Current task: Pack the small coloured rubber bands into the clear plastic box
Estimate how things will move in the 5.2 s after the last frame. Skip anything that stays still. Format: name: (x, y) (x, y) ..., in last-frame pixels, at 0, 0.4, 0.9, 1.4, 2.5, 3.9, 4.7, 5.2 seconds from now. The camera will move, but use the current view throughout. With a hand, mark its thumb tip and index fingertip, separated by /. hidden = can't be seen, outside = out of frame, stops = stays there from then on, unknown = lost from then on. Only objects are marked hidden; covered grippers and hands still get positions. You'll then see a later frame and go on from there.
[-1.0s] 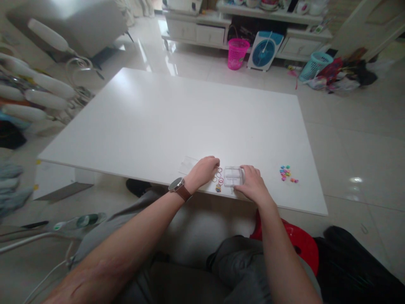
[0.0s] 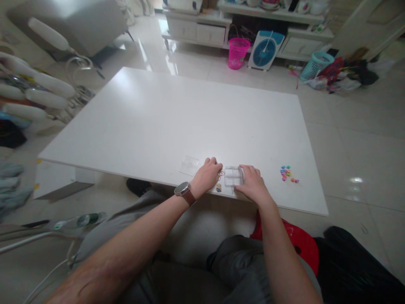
pile of small coloured rubber bands: (220, 175) (219, 171) (218, 170) (214, 167) (217, 170) (218, 171) (219, 172) hidden
left hand: (219, 174)/(220, 174) (215, 167)/(218, 171) (215, 166)/(218, 166) (218, 185)/(218, 188) (214, 165)/(216, 167) (216, 166)/(220, 165) (216, 176)/(221, 173) (219, 174)/(219, 176)

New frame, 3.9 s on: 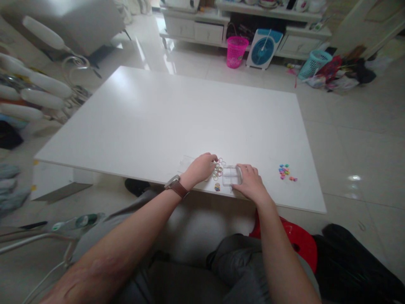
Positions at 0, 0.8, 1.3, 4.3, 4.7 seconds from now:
left hand: (215, 165)/(219, 163) (214, 175)/(220, 172) (217, 172)/(217, 175) unknown

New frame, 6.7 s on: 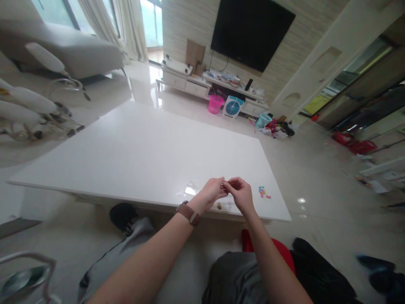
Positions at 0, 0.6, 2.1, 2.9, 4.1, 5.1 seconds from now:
small yellow rubber band: (223, 184) (235, 178) (225, 183) hidden hidden hidden
left hand: (225, 179)/(229, 185) (234, 177)/(236, 177) (227, 183)/(228, 179) (227, 175)/(225, 176) (223, 180)/(224, 178) (206, 188)/(213, 188)
right hand: (224, 184)/(226, 185) (236, 176)/(235, 177) (225, 187)/(222, 187) (228, 186)/(226, 187) (228, 189)/(226, 191) (234, 187)/(230, 186)

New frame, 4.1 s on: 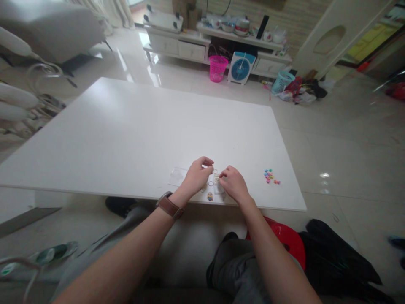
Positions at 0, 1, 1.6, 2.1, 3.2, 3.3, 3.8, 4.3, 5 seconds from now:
left hand: (211, 169)/(213, 165) (191, 178)/(201, 177) (192, 187)/(194, 188) (194, 184)/(195, 187) (211, 170)/(209, 175) (211, 171)/(209, 175) (209, 171)/(209, 172) (199, 180)/(203, 182) (205, 183)/(205, 188)

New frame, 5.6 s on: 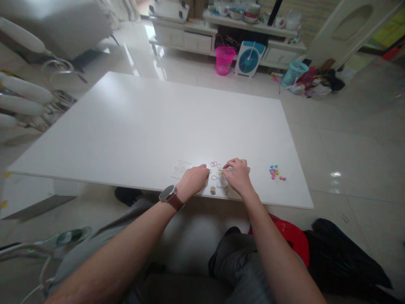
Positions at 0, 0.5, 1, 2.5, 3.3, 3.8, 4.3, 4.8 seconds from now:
left hand: (206, 175)/(206, 179) (204, 165)/(204, 169) (210, 165)/(211, 169) (209, 165)/(210, 169) (213, 166)/(215, 167) (215, 167)/(215, 169) (211, 164)/(212, 165) (210, 163)/(212, 164)
right hand: (225, 169)/(223, 171) (221, 169)/(219, 171) (214, 169)/(213, 171) (225, 171)/(223, 173) (219, 170)/(218, 170) (218, 170)/(216, 172) (224, 171)/(223, 174) (224, 171)/(223, 172)

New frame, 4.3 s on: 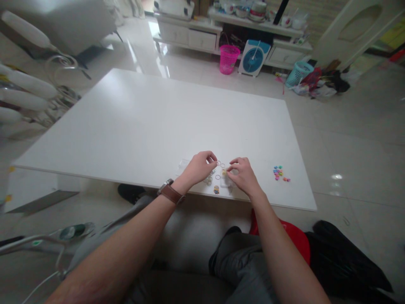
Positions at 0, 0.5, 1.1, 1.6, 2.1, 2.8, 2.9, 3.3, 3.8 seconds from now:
left hand: (216, 163)/(217, 164) (215, 163)/(217, 164) (205, 172)/(207, 176) (206, 180)/(208, 182) (207, 173)/(206, 177) (207, 178)/(208, 180) (208, 177)/(208, 180) (218, 167)/(218, 169) (213, 160)/(215, 159)
right hand: (228, 171)/(227, 174) (228, 170)/(227, 172) (235, 167)/(231, 168) (235, 167)/(232, 168) (235, 167)/(232, 168) (234, 167)/(231, 168) (234, 167)/(231, 167) (222, 168)/(221, 167) (232, 167)/(232, 168)

